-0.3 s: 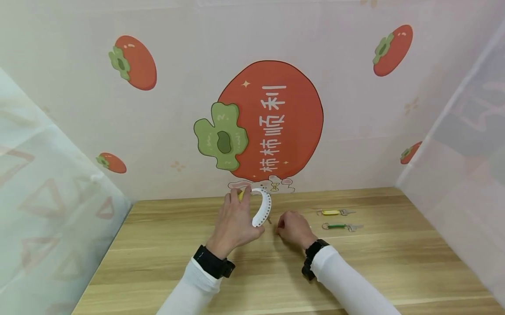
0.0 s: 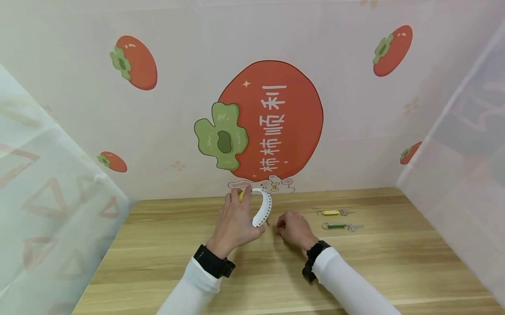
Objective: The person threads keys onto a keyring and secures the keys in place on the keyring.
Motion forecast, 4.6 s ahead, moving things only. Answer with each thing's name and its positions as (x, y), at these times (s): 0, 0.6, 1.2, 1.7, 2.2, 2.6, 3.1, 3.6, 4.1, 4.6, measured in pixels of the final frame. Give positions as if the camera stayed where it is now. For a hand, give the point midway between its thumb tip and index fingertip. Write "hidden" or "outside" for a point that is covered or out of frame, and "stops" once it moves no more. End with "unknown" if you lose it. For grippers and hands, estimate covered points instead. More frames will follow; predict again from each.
key with red tag: hidden hidden (287, 225) (291, 222) (290, 218) (290, 213) (288, 215) (289, 213) (286, 212) (283, 215)
right hand: (274, 231) (276, 225) (284, 213) (286, 211) (287, 206) (287, 200) (287, 202) (288, 201) (286, 199) (281, 205)

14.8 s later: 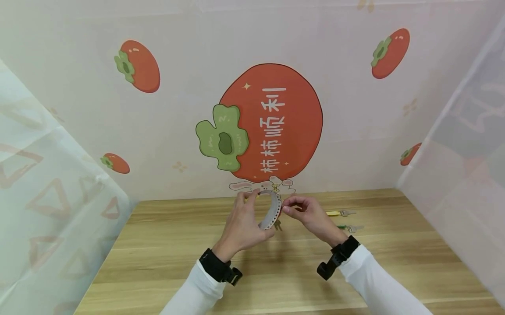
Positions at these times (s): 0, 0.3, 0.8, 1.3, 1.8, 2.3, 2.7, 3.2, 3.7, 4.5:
metal key organizer ring with yellow handle: (264, 209) (267, 211) (263, 212) (263, 210) (266, 212) (265, 214) (259, 211) (255, 208) (254, 206) (254, 200)
key with red tag: (279, 222) (282, 221) (281, 219) (281, 218) (284, 216) (281, 218) (274, 215) (271, 212) (272, 210) (270, 205)
key with yellow tag: (336, 214) (336, 214) (336, 214) (336, 214) (336, 214) (336, 214) (336, 214) (336, 214) (323, 208) (304, 199)
left hand: (265, 210) (268, 213) (263, 213) (263, 211) (266, 214) (266, 216) (259, 212) (254, 209) (254, 207) (253, 200)
right hand: (278, 210) (279, 214) (280, 210) (278, 206) (281, 205) (280, 208) (297, 207) (327, 209) (322, 216) (304, 189)

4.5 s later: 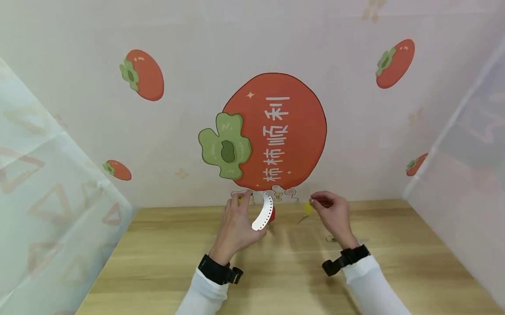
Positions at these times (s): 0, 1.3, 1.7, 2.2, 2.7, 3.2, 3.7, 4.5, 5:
key with yellow tag: (308, 211) (275, 218) (277, 213) (271, 221) (273, 221) (277, 220) (276, 217) (271, 219) (269, 215)
right hand: (307, 199) (277, 210) stops

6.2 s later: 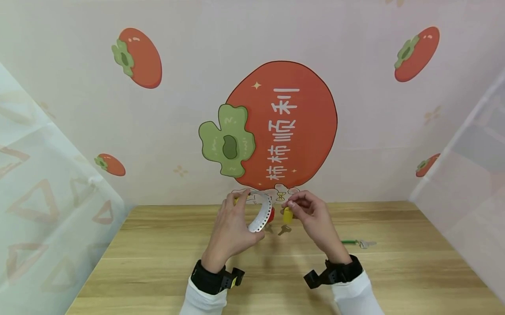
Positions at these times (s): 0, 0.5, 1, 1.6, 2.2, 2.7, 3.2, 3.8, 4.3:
key with yellow tag: (287, 219) (288, 223) (291, 225) (294, 222) (294, 224) (295, 226) (297, 225) stops

